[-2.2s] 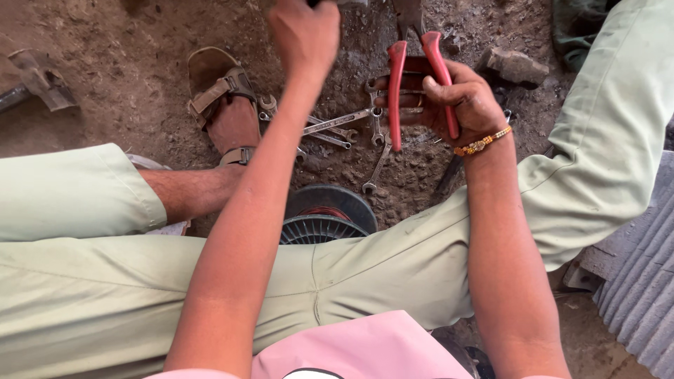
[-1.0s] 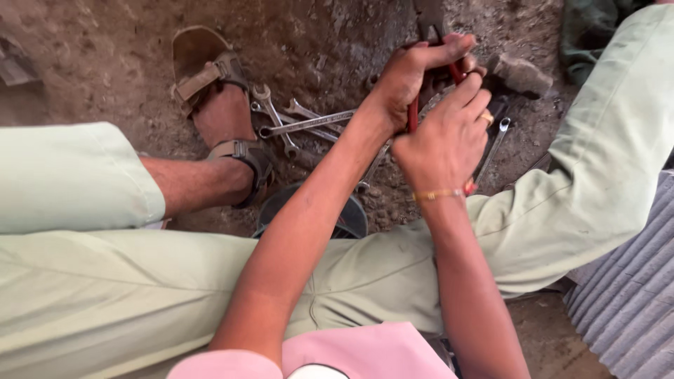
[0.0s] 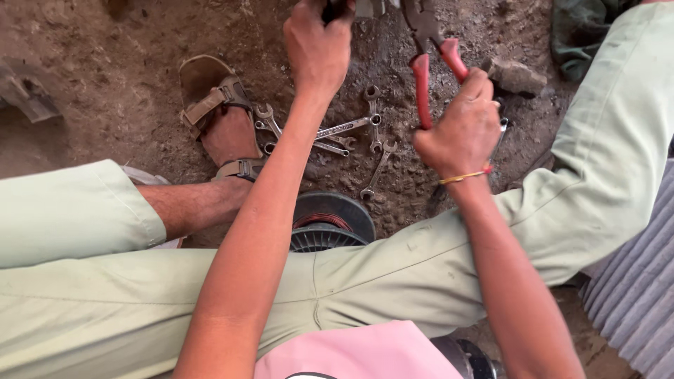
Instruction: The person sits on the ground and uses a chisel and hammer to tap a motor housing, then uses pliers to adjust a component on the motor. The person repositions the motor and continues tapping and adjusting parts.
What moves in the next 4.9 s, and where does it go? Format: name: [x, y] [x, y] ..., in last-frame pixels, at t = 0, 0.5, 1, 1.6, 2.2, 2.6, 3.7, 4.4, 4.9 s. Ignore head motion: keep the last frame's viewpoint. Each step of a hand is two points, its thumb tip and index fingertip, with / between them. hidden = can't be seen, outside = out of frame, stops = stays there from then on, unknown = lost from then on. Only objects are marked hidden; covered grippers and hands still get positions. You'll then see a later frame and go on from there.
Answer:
red-handled pliers: [434, 58] [436, 53] [437, 51] [430, 60] [471, 77] [447, 86] [446, 75] [415, 68] [415, 68]
grey motor cooling fan: [375, 6] outside outside outside outside outside outside outside outside
left hand: [342, 5]/[343, 12] [342, 9]/outside [340, 6]/[333, 4] [341, 11]/[343, 17] [346, 1]/[335, 28] outside/[326, 31] outside/[331, 4] outside outside
right hand: [431, 125]/[466, 85] [439, 123]/[472, 79] [444, 123]/[478, 70] [453, 141]/[483, 84] [443, 130]/[474, 119] [426, 136]/[445, 136] [399, 116]/[419, 118] [409, 90]/[425, 94] [409, 90]/[419, 94]

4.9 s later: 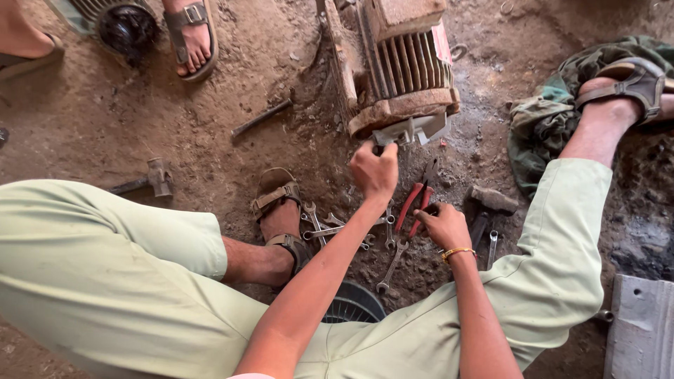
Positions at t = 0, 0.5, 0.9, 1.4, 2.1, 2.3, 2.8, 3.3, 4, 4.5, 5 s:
small combination spanner: [332, 227] [332, 227] [332, 227] [332, 227] [332, 227] [332, 227] [332, 227] [332, 227] [335, 234] [342, 233] [347, 214]
left hand: [387, 148]/[384, 151] [398, 149]/[392, 151] [418, 157]/[391, 148] [469, 185]/[410, 184] [501, 237]/[490, 221] [479, 203]/[437, 192] [440, 205]/[437, 198] [256, 209]/[246, 196] [277, 240]/[274, 231] [273, 242]/[267, 221] [275, 232]/[264, 219]
right hand: [417, 212]/[425, 218] [415, 216]/[423, 222] [425, 233]/[433, 231] [410, 253]/[419, 240] [406, 270]/[415, 264] [401, 264]/[409, 257] [393, 222]/[395, 212] [384, 228]/[379, 222] [366, 242]/[369, 243] [364, 245]/[365, 242] [362, 216]/[368, 216]

